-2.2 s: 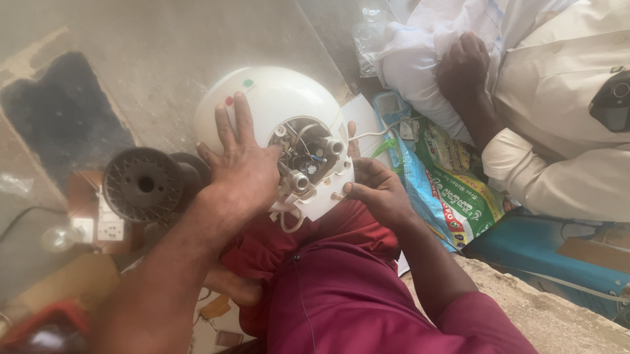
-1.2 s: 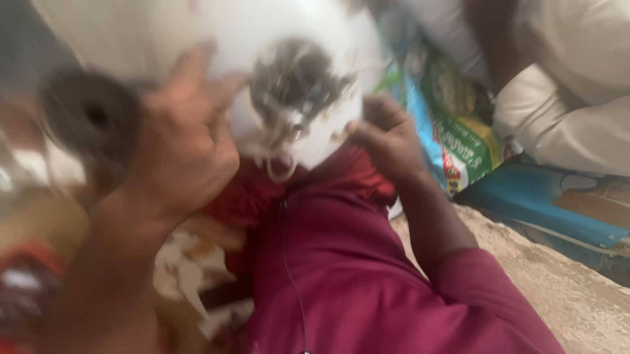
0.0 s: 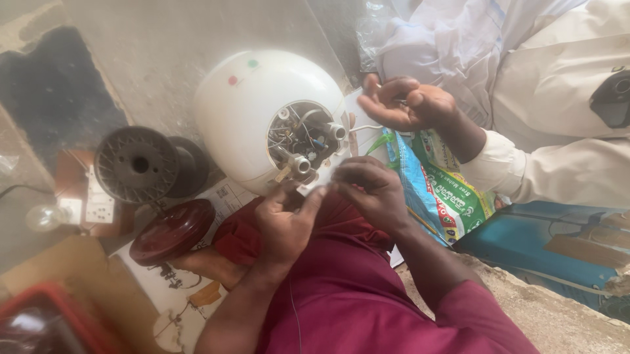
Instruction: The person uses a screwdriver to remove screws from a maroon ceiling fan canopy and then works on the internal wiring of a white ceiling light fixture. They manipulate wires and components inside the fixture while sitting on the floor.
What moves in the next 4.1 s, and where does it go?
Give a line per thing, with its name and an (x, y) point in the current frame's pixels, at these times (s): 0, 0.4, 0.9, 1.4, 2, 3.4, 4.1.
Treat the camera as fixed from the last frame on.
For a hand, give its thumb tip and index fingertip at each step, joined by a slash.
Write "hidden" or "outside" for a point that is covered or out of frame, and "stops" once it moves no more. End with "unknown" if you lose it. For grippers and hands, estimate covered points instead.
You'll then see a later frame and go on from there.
white rounded fixture body: (271, 118) (270, 121) (271, 118) (286, 117) (277, 121) (285, 114) (293, 116)
left hand: (321, 189)/(314, 180) (319, 185)/(310, 180) (317, 187)/(308, 174) (311, 188)/(306, 174) (303, 189)/(294, 195) (291, 146)/(303, 137) (319, 167)/(312, 140)
right hand: (343, 186)/(341, 175) (335, 183)/(336, 170) (352, 169)/(349, 145) (359, 158)/(358, 146) (345, 155)/(346, 140) (341, 148)/(345, 124) (333, 150)/(347, 125)

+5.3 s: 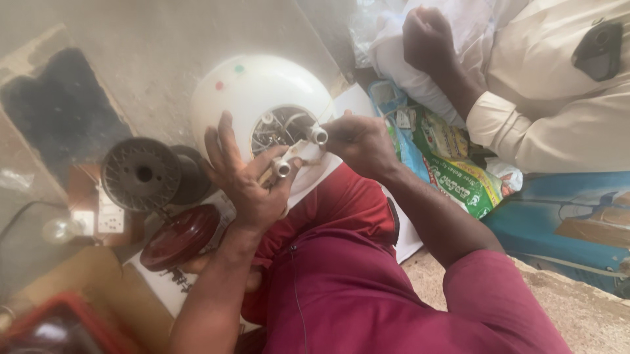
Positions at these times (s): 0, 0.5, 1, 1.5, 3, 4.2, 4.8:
white rounded fixture body: (264, 118) (266, 120) (262, 118) (259, 122) (287, 108) (278, 123) (273, 132)
white semicircular cover plate: (179, 330) (179, 330) (179, 330) (179, 330) (165, 321) (150, 300) (151, 226)
white plastic bracket plate with holes: (309, 165) (310, 165) (304, 160) (310, 162) hidden (331, 163) (327, 163)
left hand: (297, 160)/(283, 150) (297, 157)/(284, 149) (291, 165)/(283, 152) (292, 166)/(280, 150) (153, 326)/(154, 327) (182, 230)/(175, 219) (173, 211)/(141, 191)
right hand: (322, 141)/(322, 127) (328, 146)/(323, 128) (308, 164)/(316, 159) (412, 115)/(411, 97) (360, 152)/(375, 121) (326, 170)/(346, 115) (321, 176)/(341, 125)

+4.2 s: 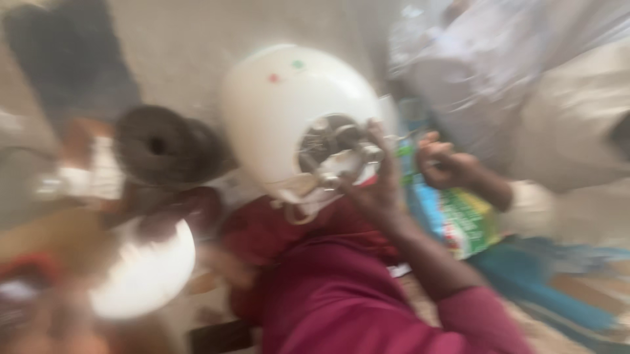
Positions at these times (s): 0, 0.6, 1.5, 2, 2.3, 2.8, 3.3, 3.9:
white semicircular cover plate: (148, 272) (198, 181) (340, 134) (338, 137) (345, 138) (328, 144) (328, 140) (326, 139)
white plastic bracket plate with holes: (343, 172) (338, 171) (335, 176) (336, 177) (340, 175) (336, 179) (337, 181) (333, 185)
left hand: (184, 207)/(179, 194) (194, 188)/(167, 161) (333, 129)/(337, 111) (333, 124)/(335, 105) (334, 134)/(337, 123) (304, 156)/(301, 136) (328, 192)/(310, 158) (318, 174)/(305, 150)
right hand: (335, 178)/(369, 131) (328, 182)/(360, 138) (322, 185)/(370, 129) (323, 185)/(367, 128) (323, 185)/(357, 134) (327, 183)/(361, 135) (325, 182)/(349, 144) (333, 166)/(354, 135)

